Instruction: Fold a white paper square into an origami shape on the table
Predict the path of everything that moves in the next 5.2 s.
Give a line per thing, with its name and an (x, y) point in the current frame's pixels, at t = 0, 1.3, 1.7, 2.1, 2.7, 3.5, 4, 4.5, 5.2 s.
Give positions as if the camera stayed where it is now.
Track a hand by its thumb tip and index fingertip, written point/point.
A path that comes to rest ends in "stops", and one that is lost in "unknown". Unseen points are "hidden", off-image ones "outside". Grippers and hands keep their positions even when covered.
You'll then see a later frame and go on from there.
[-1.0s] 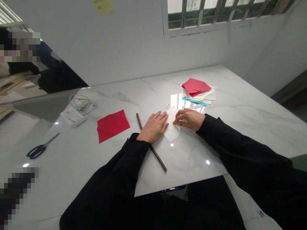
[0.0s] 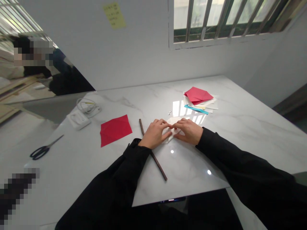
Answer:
right hand: (175, 135)/(171, 131) (177, 136)/(174, 134) (173, 137)/(174, 135) (171, 135)/(174, 133) (173, 135)/(174, 129) (175, 137)/(173, 134) (179, 132)/(180, 132) (173, 138)/(173, 138) (181, 127)/(181, 123)

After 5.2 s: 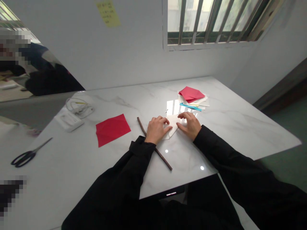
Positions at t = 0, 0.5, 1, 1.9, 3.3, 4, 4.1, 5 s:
right hand: (178, 124)/(178, 120) (172, 135)/(173, 132) (173, 129)/(175, 130) (175, 128)/(176, 128) (174, 129)/(173, 130) (172, 130)/(171, 129) (174, 123)/(173, 123) (169, 127)/(168, 118)

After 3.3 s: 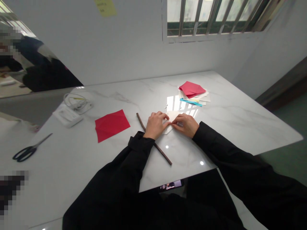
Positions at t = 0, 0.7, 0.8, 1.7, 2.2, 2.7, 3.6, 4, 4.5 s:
left hand: (170, 122)/(169, 121) (168, 121)/(169, 120) (169, 121)/(169, 120) (168, 121)/(170, 119) (168, 122)/(167, 114) (171, 123)/(164, 113) (169, 124)/(165, 113) (166, 122)/(168, 114) (163, 121)/(165, 118)
right hand: (173, 125)/(172, 126) (171, 125)/(170, 125) (173, 119)/(172, 119) (168, 123)/(167, 114) (172, 122)/(168, 114) (172, 122)/(168, 114) (170, 122)/(164, 114) (171, 123)/(169, 115) (175, 122)/(171, 119)

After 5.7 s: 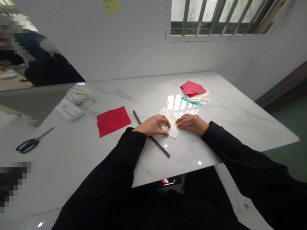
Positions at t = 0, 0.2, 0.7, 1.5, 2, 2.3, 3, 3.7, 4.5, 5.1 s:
white paper square: (171, 122) (171, 122) (170, 121) (170, 116) (171, 114) (171, 114) (172, 112) stops
left hand: (169, 135)/(170, 129) (168, 132)/(170, 128) (167, 129)/(169, 125) (170, 132)/(172, 126) (169, 122)/(167, 123) (169, 125)/(171, 121) (165, 120)/(165, 121) (165, 120)/(166, 117) stops
right hand: (180, 128)/(177, 128) (181, 128)/(177, 125) (179, 126)/(177, 125) (179, 118)/(179, 120) (179, 123)/(178, 121) (179, 119)/(179, 120) (178, 120)/(177, 119) (180, 116)/(178, 116) stops

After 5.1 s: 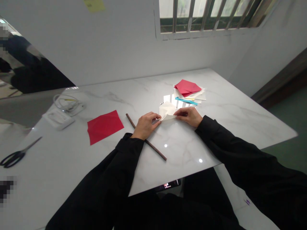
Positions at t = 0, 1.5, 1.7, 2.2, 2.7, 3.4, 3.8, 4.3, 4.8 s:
left hand: (160, 121)/(161, 121) (161, 124)/(161, 124) (163, 123)/(161, 125) (161, 121)/(159, 124) (161, 121)/(158, 124) (161, 121)/(162, 120) (165, 121)/(168, 121) stops

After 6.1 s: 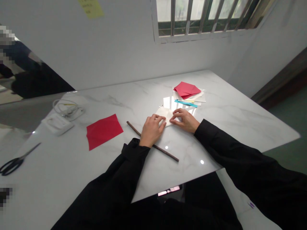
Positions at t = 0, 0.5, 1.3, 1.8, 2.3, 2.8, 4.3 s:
left hand: (165, 122)/(166, 120) (163, 124)/(166, 120) (164, 127)/(162, 127) (164, 129)/(162, 130) (164, 126)/(163, 129) (164, 126)/(162, 128) (166, 127)/(171, 119)

